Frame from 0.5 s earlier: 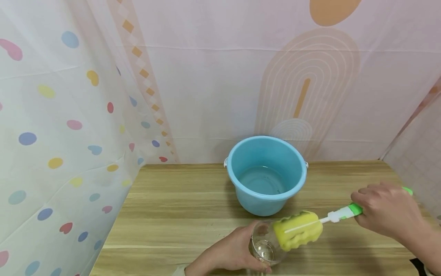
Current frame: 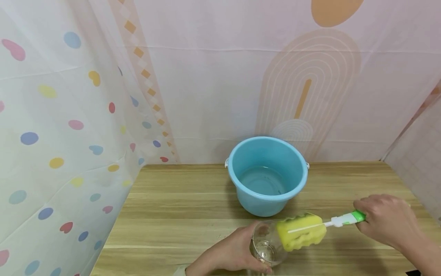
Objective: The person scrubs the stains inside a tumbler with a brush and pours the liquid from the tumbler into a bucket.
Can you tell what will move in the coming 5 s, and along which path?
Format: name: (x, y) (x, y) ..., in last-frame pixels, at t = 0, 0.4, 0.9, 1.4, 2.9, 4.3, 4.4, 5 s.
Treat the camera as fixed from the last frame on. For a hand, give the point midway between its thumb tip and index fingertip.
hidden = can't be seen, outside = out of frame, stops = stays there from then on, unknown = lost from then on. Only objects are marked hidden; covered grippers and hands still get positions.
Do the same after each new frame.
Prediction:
yellow sponge brush with green and white handle: (338, 222) (340, 224) (349, 218) (360, 212) (359, 215) stops
right hand: (357, 216) (357, 223) (362, 222) (373, 220) (367, 219) (363, 221) (362, 219) (359, 207)

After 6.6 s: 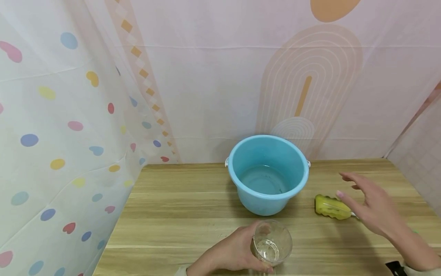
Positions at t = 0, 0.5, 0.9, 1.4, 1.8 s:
right hand: (326, 182) (313, 175) (302, 175) (293, 172) (290, 171)

